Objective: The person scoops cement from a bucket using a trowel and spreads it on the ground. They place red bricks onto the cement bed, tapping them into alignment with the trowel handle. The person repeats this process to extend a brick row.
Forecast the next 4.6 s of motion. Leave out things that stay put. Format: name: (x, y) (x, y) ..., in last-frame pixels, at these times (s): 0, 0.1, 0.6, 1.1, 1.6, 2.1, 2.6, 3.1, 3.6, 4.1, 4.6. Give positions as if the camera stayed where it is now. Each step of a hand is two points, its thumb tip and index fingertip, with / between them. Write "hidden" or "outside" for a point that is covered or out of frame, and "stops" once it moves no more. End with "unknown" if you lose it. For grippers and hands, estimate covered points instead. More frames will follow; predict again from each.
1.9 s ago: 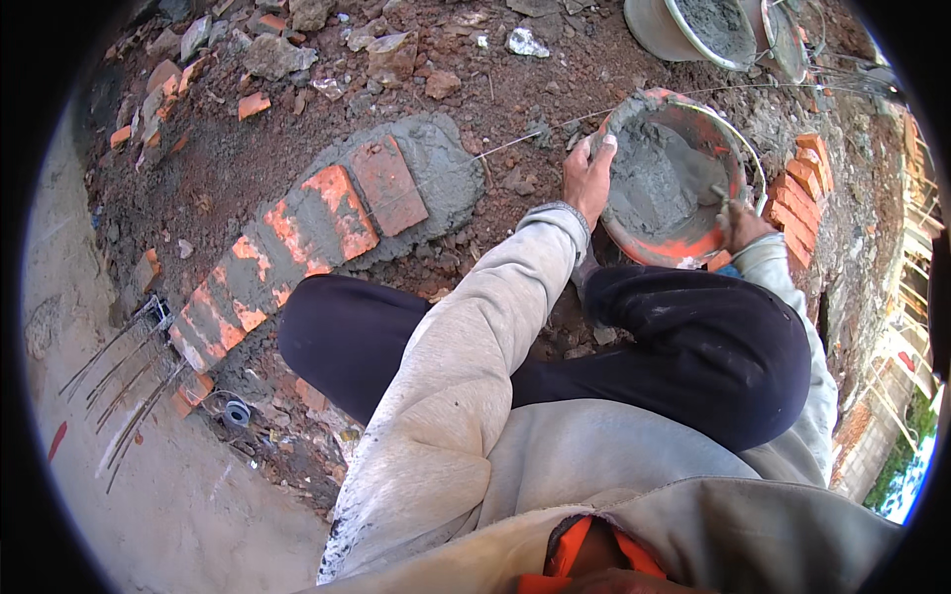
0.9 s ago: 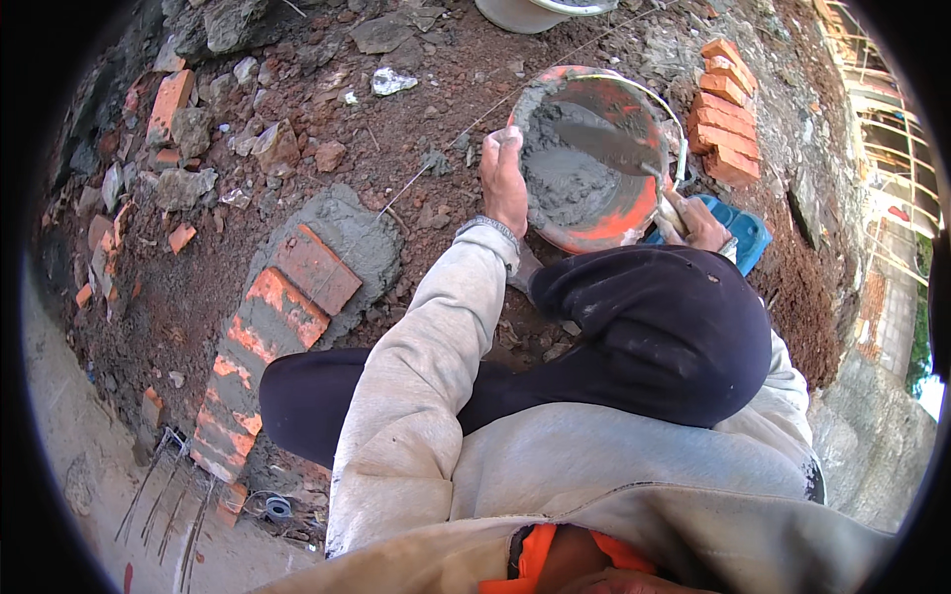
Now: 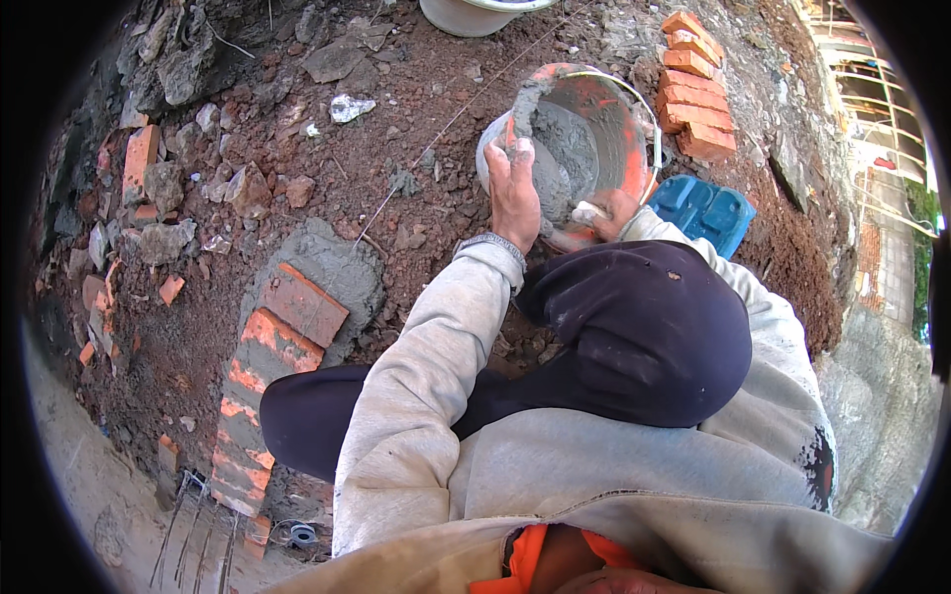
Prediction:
orange cement bucket: (572, 156) (573, 155) (548, 157) (567, 185) (241, 339) (140, 306) (178, 338) (176, 280) (225, 206) (259, 197) (248, 188)
wooden-handled trowel: (580, 211) (594, 216) (616, 195) (690, 179) (572, 152) (384, 157) (395, 138) (376, 115) (380, 87) (287, 98) (311, 220)
left hand: (521, 144)/(519, 130) (521, 144)/(522, 131) (480, 159)/(473, 145) (547, 151)/(543, 117) (170, 388)/(148, 377) (133, 363)/(135, 364) (183, 399)/(185, 404) (125, 335)/(122, 335) (161, 251)/(160, 244) (209, 196)/(195, 178) (199, 196)/(191, 184)
right hand: (579, 218)/(581, 212) (594, 224)/(594, 218) (649, 225)/(649, 218) (727, 214)/(725, 213) (632, 166)/(624, 160) (431, 168)/(422, 159) (446, 140)/(430, 136) (447, 149)/(419, 130) (462, 124)/(427, 102) (328, 104)/(314, 95) (344, 230)/(335, 230)

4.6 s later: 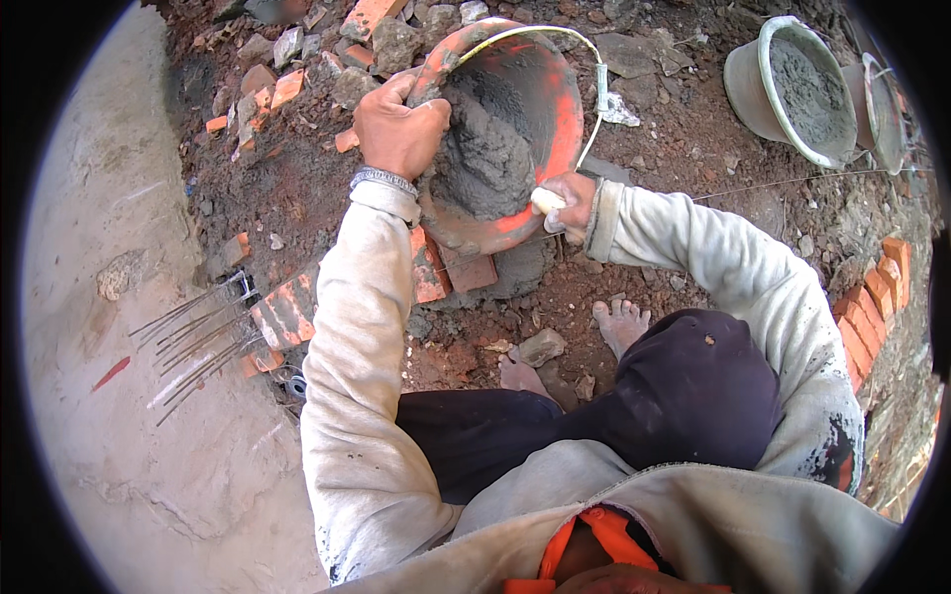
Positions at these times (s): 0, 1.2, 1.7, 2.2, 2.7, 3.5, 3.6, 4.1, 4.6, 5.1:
orange cement bucket: (496, 137) (494, 139) (482, 132) (391, 136) (463, 132) (478, 149) (486, 147) (430, 136) (424, 130) (470, 158)
wooden-handled trowel: (523, 190) (548, 172) (498, 174) (664, 163) (520, 57) (501, 194) (505, 201) (551, 161) (783, 179) (513, 156)
left hand: (441, 105)/(435, 84) (441, 99)/(438, 83) (384, 97)/(384, 85) (308, 151)/(302, 144) (388, 108)/(376, 86) (415, 135)/(402, 126) (424, 131)/(411, 122) (355, 136)/(351, 126) (327, 132)/(325, 119) (373, 136)/(373, 97)
right hand: (547, 222)/(537, 214) (559, 205)/(557, 183) (539, 214)/(527, 204) (723, 204)/(713, 174) (591, 132)/(585, 107) (522, 228)/(518, 220) (521, 231)/(515, 224) (611, 213)/(600, 210) (810, 219)/(807, 189) (555, 181)/(552, 156)

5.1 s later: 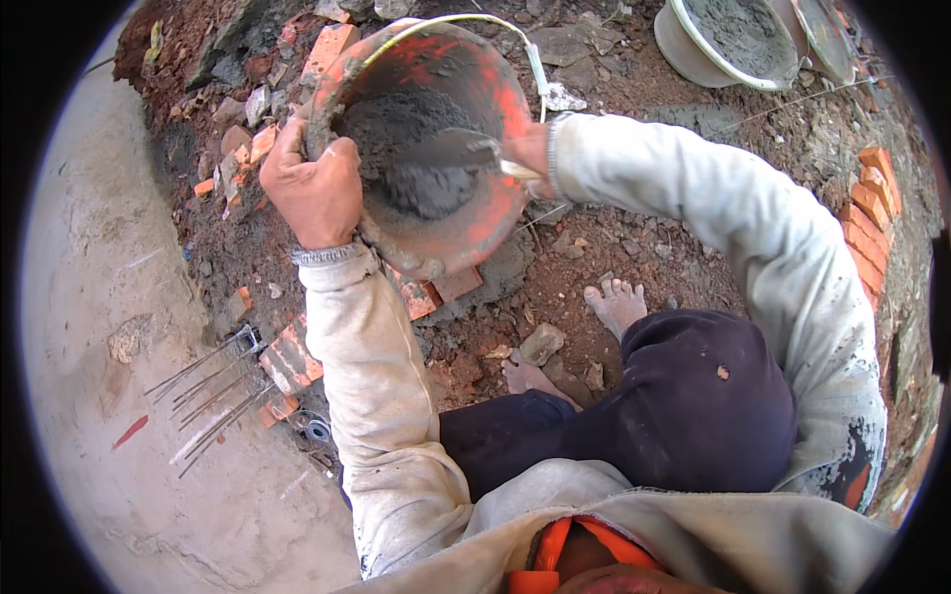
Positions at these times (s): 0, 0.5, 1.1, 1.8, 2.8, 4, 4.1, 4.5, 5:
orange cement bucket: (423, 148) (539, 199) (487, 187) (466, 242) (327, 406) (385, 364) (372, 363) (386, 367) (358, 412)
wooden-handled trowel: (475, 153) (546, 265) (536, 188) (537, 141) (495, 331) (611, 218) (615, 207) (635, 289) (630, 226)
left hand: (335, 142)/(331, 111) (466, 155)/(442, 154) (381, 200)/(367, 147) (362, 228)/(352, 174) (296, 444)/(248, 450) (329, 439)/(296, 433) (324, 440)/(292, 441) (323, 449)/(297, 444) (294, 506)/(256, 491)
right hand: (519, 168)/(513, 146) (577, 302)/(564, 296) (601, 234)/(582, 198) (596, 234)/(583, 198) (536, 384)/(535, 363) (675, 241)/(656, 223) (670, 211)/(651, 193) (679, 305)/(678, 282) (665, 267)/(673, 249)

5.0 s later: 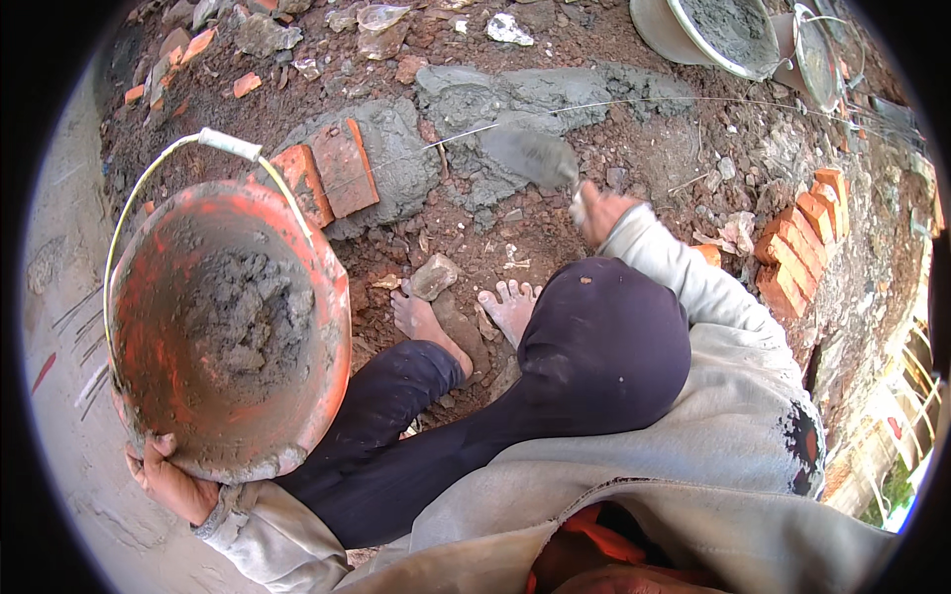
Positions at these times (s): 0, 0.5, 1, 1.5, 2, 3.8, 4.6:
orange cement bucket: (232, 330) (239, 339) (238, 323) (231, 336) (256, 409) (230, 307) (234, 302)
wooden-handled trowel: (550, 166) (561, 163) (495, 188) (400, 65) (345, 192) (548, 112) (561, 92)
left hand: (163, 435)/(132, 418) (170, 444)/(146, 426) (170, 427)/(139, 418) (167, 394)/(148, 379) (185, 413)/(168, 411) (157, 392)/(136, 379) (160, 387)/(140, 377)
right hand: (580, 214)/(593, 199) (575, 182)/(569, 195) (531, 211)/(531, 202) (514, 119)/(487, 76) (409, 222)/(411, 198) (562, 102)/(571, 94) (603, 124)/(615, 113)

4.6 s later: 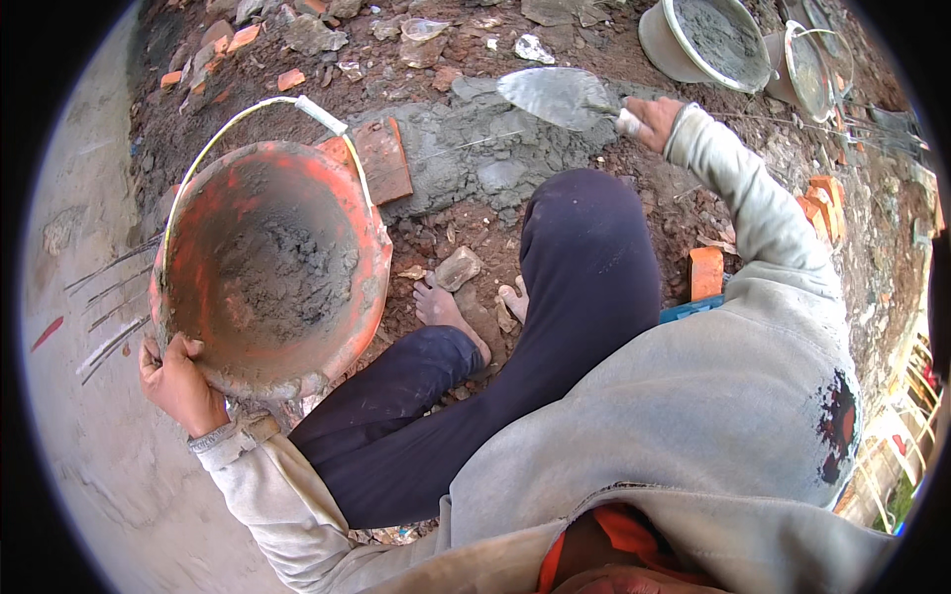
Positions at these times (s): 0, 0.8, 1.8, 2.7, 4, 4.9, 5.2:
orange cement bucket: (273, 267) (279, 256) (287, 254) (302, 245) (361, 251) (280, 204) (255, 123)
wooden-handled trowel: (580, 104) (589, 158) (639, 140) (615, 183) hidden (358, 313) (584, 130)
left hand: (186, 339)/(165, 329) (191, 333)/(172, 324) (194, 323)/(172, 303) (197, 321)/(182, 305) (212, 281)/(192, 186) (97, 327)/(89, 340) (132, 218)/(109, 227)
right hand: (616, 132)/(626, 124) (593, 188)/(597, 188) (642, 172)/(648, 170) (635, 193)/(632, 199) (469, 178)/(468, 158) (410, 367)/(378, 350) (646, 249)/(562, 201)

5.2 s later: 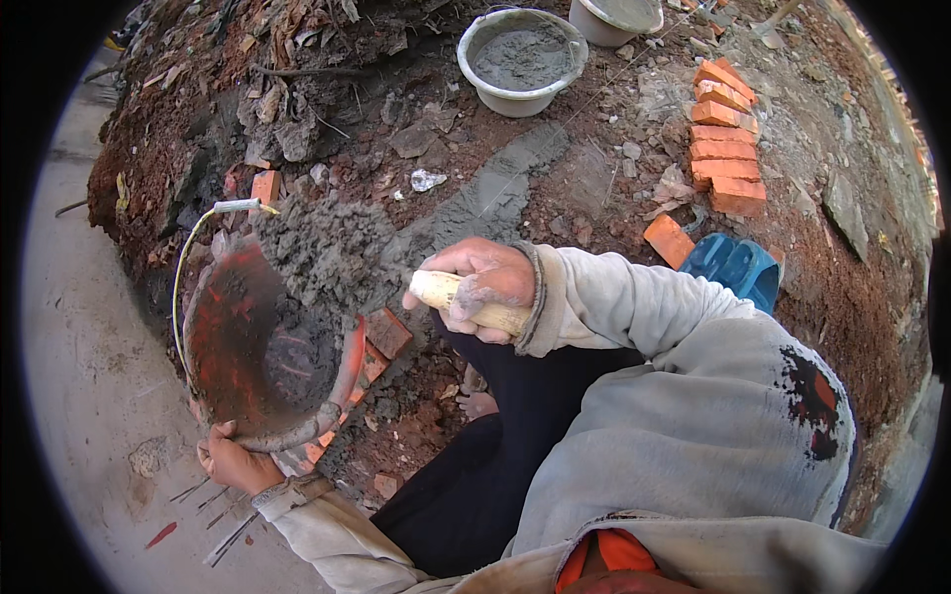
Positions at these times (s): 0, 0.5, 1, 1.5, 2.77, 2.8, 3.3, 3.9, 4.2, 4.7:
orange cement bucket: (275, 345) (298, 386) (315, 360) (287, 315) (371, 220) (353, 225) (290, 260) (303, 344) (302, 329) (296, 281)
wooden-handled trowel: (394, 276) (556, 196) (565, 231) (316, 212) (421, 238) (411, 241) (459, 186) (551, 221) (577, 198) (561, 225)
left hand: (226, 420)/(211, 429) (251, 439)/(232, 438) (253, 418)/(240, 422) (221, 342)/(210, 332) (254, 213)/(249, 251) (239, 219)/(238, 254) (229, 327)/(223, 358) (256, 412)/(249, 427) (257, 387)/(250, 407) (239, 342)/(232, 369)
right hand: (464, 310)/(423, 312) (535, 219)/(551, 211) (574, 231)/(569, 250) (399, 239)/(384, 215) (456, 241)/(443, 270) (448, 244)/(435, 274) (540, 194)/(497, 203) (576, 244)/(581, 229) (586, 204)/(595, 217) (595, 260)/(600, 246)

